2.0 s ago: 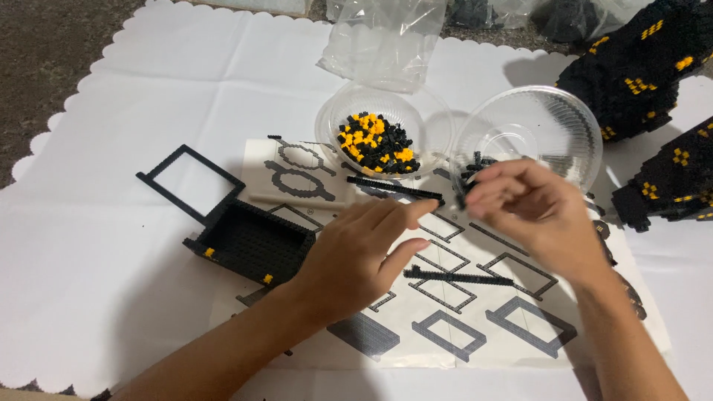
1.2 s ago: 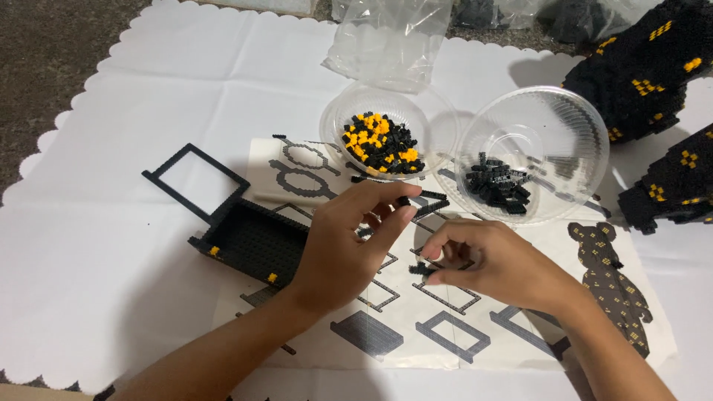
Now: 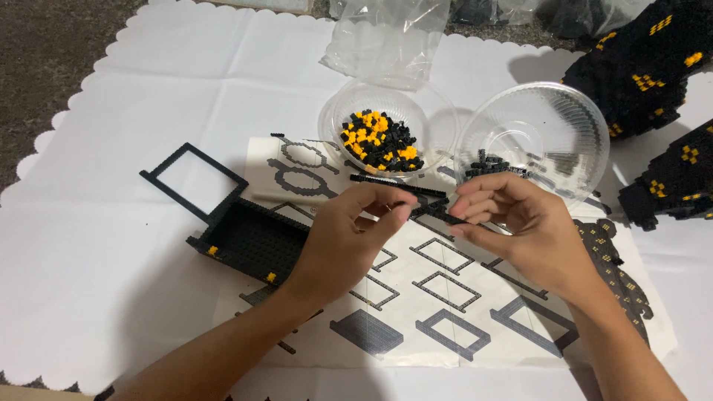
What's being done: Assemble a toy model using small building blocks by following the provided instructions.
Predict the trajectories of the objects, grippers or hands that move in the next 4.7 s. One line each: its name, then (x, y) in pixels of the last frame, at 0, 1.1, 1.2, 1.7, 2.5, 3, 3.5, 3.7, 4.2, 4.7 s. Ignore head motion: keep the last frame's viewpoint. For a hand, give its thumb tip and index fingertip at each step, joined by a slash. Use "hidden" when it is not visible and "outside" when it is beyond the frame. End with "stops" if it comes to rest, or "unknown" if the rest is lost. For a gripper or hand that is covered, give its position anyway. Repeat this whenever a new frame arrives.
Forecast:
long black brick strip assembly: (474, 224) (486, 197) (488, 192) (501, 178) (471, 201) stops
small black brick: (401, 205) (409, 206) (411, 212) (414, 216) (410, 203) stops
left hand: (404, 208)/(414, 204) (413, 212)/(420, 202) (416, 219)/(426, 207) (419, 223)/(432, 219) (410, 211)/(414, 197) (406, 212)/(410, 199) (409, 213)/(411, 201) (409, 211)/(411, 206) stops
right hand: (461, 233)/(459, 193) (449, 208)/(439, 206) (452, 209)/(439, 197) (463, 204)/(456, 207) (439, 227)/(455, 240) (437, 228)/(458, 241) (437, 230)/(456, 240) (438, 232)/(456, 240) (437, 228)/(451, 237) (437, 229)/(443, 235)

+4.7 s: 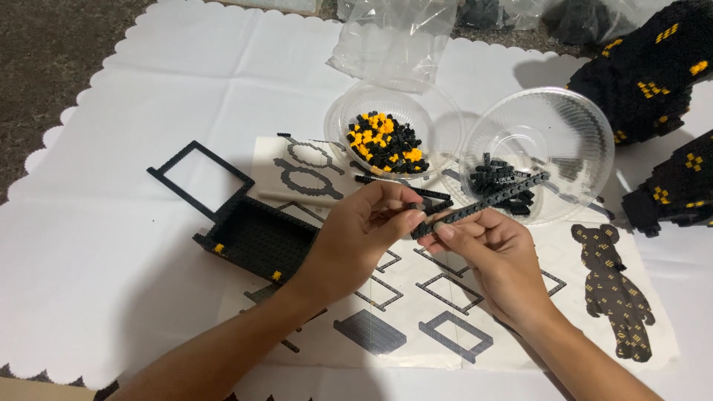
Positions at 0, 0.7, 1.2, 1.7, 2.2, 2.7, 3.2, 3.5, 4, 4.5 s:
long black brick strip assembly: (480, 205) (479, 211) (437, 282) (468, 306) (462, 300) (460, 294) stops
small white mallet: (305, 197) (305, 197) (305, 197) (348, 213) (445, 254) (460, 270) (426, 281) (457, 266) (441, 291) (414, 267)
left hand: (416, 215)/(419, 211) (415, 220)/(410, 195) (395, 249)/(398, 245) (336, 215)/(334, 215) (415, 253)/(411, 265) (430, 266)/(424, 273) (402, 271)/(404, 285) (430, 260)/(418, 272) (423, 283)/(412, 296) (406, 262)/(402, 273)
right hand: (444, 232)/(450, 239) (435, 234)/(428, 237) (425, 292)/(434, 281) (472, 317)/(481, 304) (464, 302)/(474, 293) (457, 304)/(469, 290) (457, 300)/(469, 289) stops

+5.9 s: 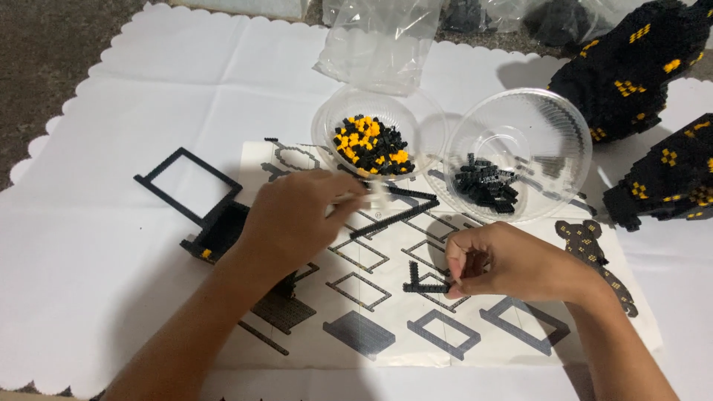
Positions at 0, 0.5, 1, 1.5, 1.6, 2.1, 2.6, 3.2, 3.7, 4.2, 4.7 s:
long black brick strip assembly: (448, 288) (453, 267) (452, 259) (445, 250) (443, 247) (419, 179) (423, 186) (422, 193) (424, 193) (410, 213) (328, 231)
small white mallet: (368, 198) (265, 209) stops
left hand: (363, 200)/(361, 194) (406, 273)/(408, 244) (413, 257)/(414, 228) (409, 250)/(407, 232) (402, 233)/(406, 232) (359, 183)/(363, 168) (363, 186)/(366, 172) (362, 184)/(366, 171) (366, 189)/(369, 172) (363, 191)/(367, 175) (319, 167)/(333, 151)
right hand: (446, 298)/(461, 285) (453, 273)/(459, 268) (456, 266)/(462, 262) (458, 251)/(464, 248) (487, 217)/(500, 215) (521, 159)/(533, 159) (492, 203)/(494, 186) (514, 169)/(502, 163) (503, 168)/(503, 171) (498, 174)/(496, 175) (494, 177)/(485, 168)

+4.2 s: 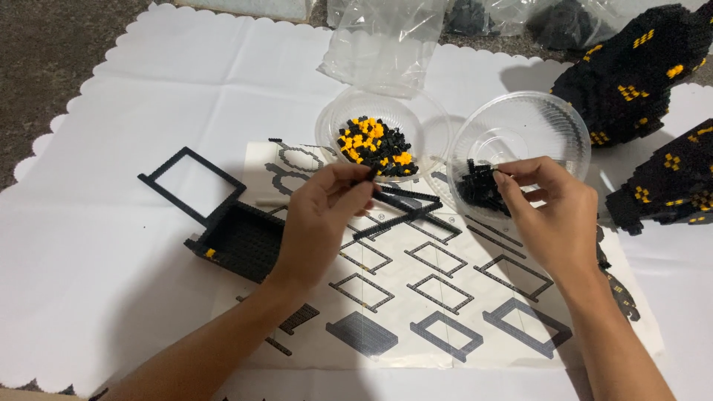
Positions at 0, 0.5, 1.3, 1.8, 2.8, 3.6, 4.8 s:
long black brick strip assembly: (414, 212) (333, 229) (312, 204) (342, 220) (350, 230) (372, 252) (373, 254)
small black brick: (496, 172) (492, 172) (475, 175) (452, 195) (487, 168) (428, 219) (427, 221)
left hand: (368, 189)/(372, 174) (325, 165)/(339, 149) (314, 147)/(334, 145) (366, 178)/(366, 165) (378, 191)/(373, 175) (408, 218)/(407, 200) (410, 219)/(408, 205)
right hand: (502, 174)/(500, 175) (497, 177)/(489, 168) (483, 181)/(482, 174) (457, 205)/(449, 189) (497, 178)/(497, 166) (438, 229)/(432, 211) (433, 232)/(431, 207)

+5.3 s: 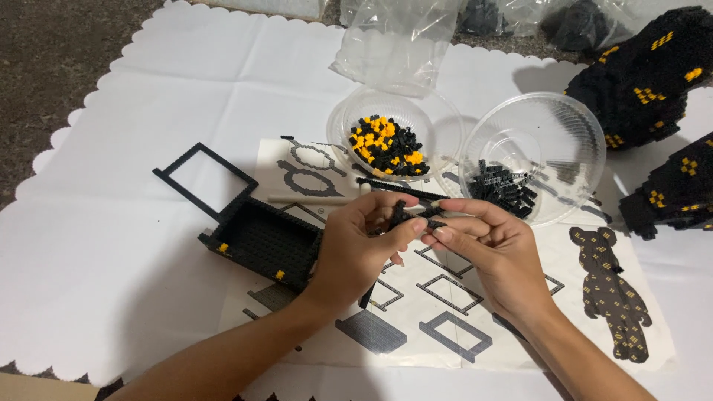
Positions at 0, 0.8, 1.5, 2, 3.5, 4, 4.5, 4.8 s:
long black brick strip assembly: (380, 258) (380, 258) (412, 300) (407, 311) (407, 308) (406, 306) (400, 298) (420, 289)
small white mallet: (319, 200) (319, 200) (357, 201) (414, 212) (446, 242) (409, 257) (400, 188) (350, 183)
left hand: (419, 223)/(417, 208) (419, 225)/(416, 213) (344, 199)/(340, 182) (384, 211)/(391, 213) (414, 242)/(416, 254) (393, 257)/(392, 258) (376, 187)/(379, 180) (336, 185)/(335, 180)
right hand: (441, 236)/(441, 206) (439, 239)/(440, 204) (435, 254)/(427, 244) (443, 270)/(438, 253) (456, 268)/(447, 249) (453, 269)/(444, 250) (455, 263)/(444, 247) (468, 244)/(460, 210)

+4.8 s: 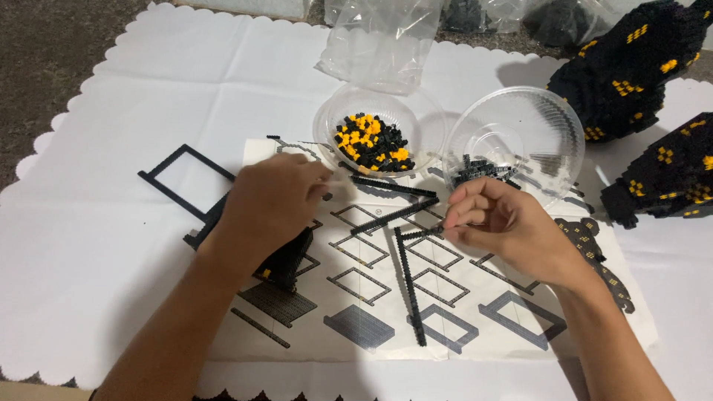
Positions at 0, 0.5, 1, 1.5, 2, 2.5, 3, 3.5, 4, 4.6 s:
long black brick strip assembly: (410, 285) (409, 281) (431, 263) (437, 228) (431, 201) (435, 205) (431, 221) (448, 287) (441, 280) (441, 280)
small white mallet: (336, 182) (296, 191) stops
left hand: (324, 184)/(323, 179) (398, 240)/(409, 224) (395, 234)/(403, 222) (381, 219)/(389, 197) (380, 198)/(382, 179) (384, 206)/(385, 182) (386, 217)/(384, 200) (401, 268)/(405, 255) (381, 225)/(380, 200) (375, 226)/(367, 219)
right hand: (456, 239)/(447, 206) (452, 236)/(450, 197) (439, 272)/(425, 255) (462, 223)/(448, 212) (481, 201)/(477, 185) (490, 193)/(480, 186) (511, 169)/(504, 169) (431, 259)/(420, 236) (425, 253)/(416, 238) (426, 245)/(414, 232)

